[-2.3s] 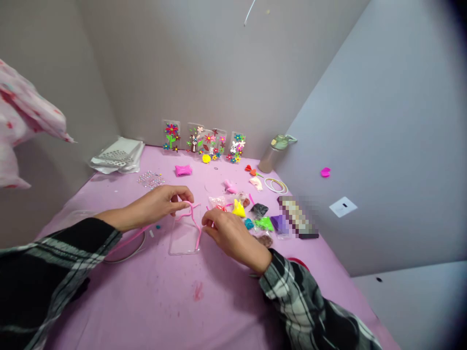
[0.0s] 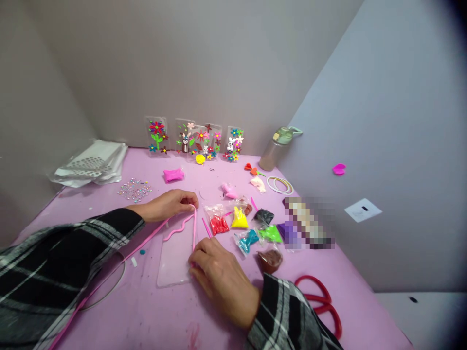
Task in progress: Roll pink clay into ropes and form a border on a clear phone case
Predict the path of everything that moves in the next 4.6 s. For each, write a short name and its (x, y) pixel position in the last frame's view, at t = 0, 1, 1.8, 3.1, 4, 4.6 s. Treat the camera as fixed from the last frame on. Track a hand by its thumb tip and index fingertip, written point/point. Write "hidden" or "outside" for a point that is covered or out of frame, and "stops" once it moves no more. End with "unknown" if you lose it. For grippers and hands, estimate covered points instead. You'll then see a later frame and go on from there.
pink clay rope: (193, 208) (191, 209) (182, 213) (177, 213) (169, 214) (160, 219)
left hand: (198, 210)/(196, 211) (195, 210)/(195, 210) (179, 210)/(181, 212) (174, 212)/(175, 214) (167, 213)/(167, 215) (164, 214)/(166, 215)
right hand: (191, 268)/(188, 268) (183, 241)/(189, 218) (183, 242)/(188, 220) (172, 241)/(177, 217) (162, 244)/(168, 217) (155, 248)/(161, 218)

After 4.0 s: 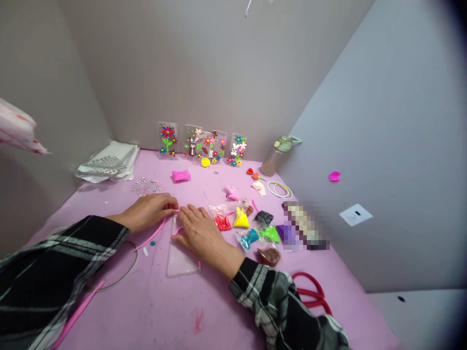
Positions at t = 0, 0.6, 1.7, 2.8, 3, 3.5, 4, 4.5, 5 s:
left hand: (176, 210)/(175, 212) (173, 211)/(174, 212) (145, 238)/(140, 243) (172, 220)/(167, 222) (172, 218)/(168, 222) (174, 215)/(168, 221) (173, 214)/(171, 215) stops
right hand: (171, 238)/(177, 214) (165, 240)/(170, 214) (184, 269)/(184, 269) (185, 213)/(182, 214) (184, 211)/(181, 213) (181, 208)/(179, 209) (189, 201)/(186, 201) (184, 208)/(182, 209) (184, 208)/(182, 209)

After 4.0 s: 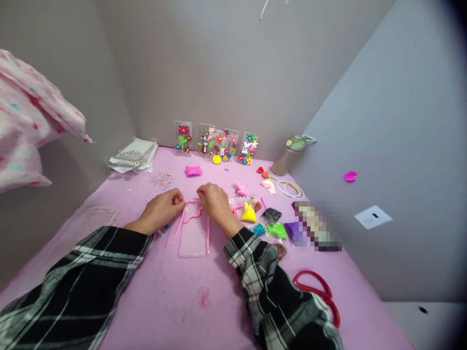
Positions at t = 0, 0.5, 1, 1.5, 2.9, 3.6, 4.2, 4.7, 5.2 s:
left hand: (186, 203)/(183, 205) (186, 201)/(184, 204) (185, 200)/(181, 205) (186, 200)/(182, 206) (178, 210)/(174, 215) (168, 240)/(163, 245) (180, 242)/(176, 246) (173, 242)/(174, 245) (188, 223)/(177, 227)
right hand: (200, 193)/(197, 193) (195, 199)/(193, 200) (195, 199)/(193, 200) (195, 198)/(192, 198) (193, 202)/(191, 205) (194, 253)/(193, 256) (193, 250)/(191, 253) (191, 247)/(188, 247) (193, 245)/(190, 245)

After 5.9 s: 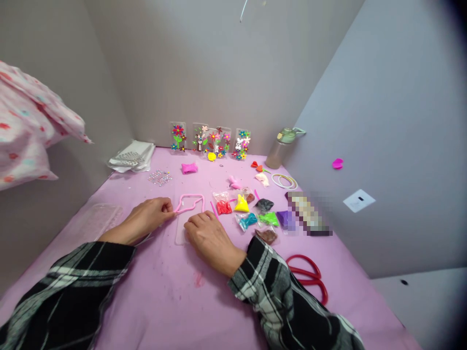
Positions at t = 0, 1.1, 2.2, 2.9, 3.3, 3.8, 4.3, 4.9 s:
left hand: (176, 213)/(169, 216) (179, 216)/(175, 220) (178, 219)/(170, 227) (178, 227)/(173, 233) (176, 231)/(172, 235) (172, 221)/(171, 225) (179, 228)/(173, 232) (179, 229)/(173, 234)
right hand: (188, 231)/(189, 234) (186, 221)/(182, 221) (189, 219)/(176, 207) (188, 220)/(178, 208) (188, 223)/(176, 209) (188, 225)/(176, 211) (185, 227)/(174, 214) (189, 225)/(178, 211)

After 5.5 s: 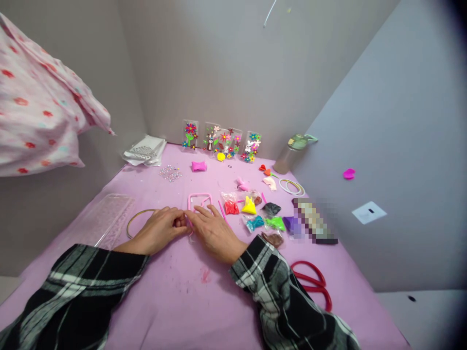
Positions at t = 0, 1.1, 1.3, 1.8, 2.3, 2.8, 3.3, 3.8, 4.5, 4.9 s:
left hand: (191, 226)/(182, 231) (189, 219)/(194, 220) (189, 219)/(193, 219) (188, 214)/(194, 212) (188, 213)/(193, 210) (189, 210)/(191, 206) stops
right hand: (197, 226)/(186, 212) (200, 234)/(185, 226) (203, 231)/(189, 219) (197, 234)/(187, 221) (199, 230)/(189, 216) (193, 234)/(187, 217) (198, 229)/(190, 219) (202, 231)/(189, 219) (194, 232)/(188, 214) (194, 230)/(189, 214)

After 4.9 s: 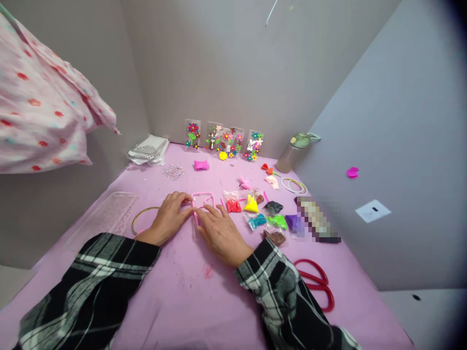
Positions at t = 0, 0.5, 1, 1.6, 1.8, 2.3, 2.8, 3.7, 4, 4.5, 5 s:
left hand: (192, 206)/(192, 203) (192, 207)/(191, 203) (193, 211)/(192, 205) (193, 211)/(192, 202) (193, 208)/(190, 201) (191, 206)/(191, 202) (189, 198)/(189, 193) (194, 192)/(192, 196) (195, 191)/(191, 194) (190, 199)/(191, 199) (189, 201)/(187, 201)
right hand: (196, 227)/(192, 211) (199, 224)/(192, 210) (226, 207)/(221, 205) (216, 218)/(213, 213) (217, 217)/(213, 211) (216, 216)/(212, 210) (222, 204)/(215, 196) (215, 194)/(209, 193) (216, 192)/(210, 194) (213, 206)/(213, 206) (215, 209)/(215, 209)

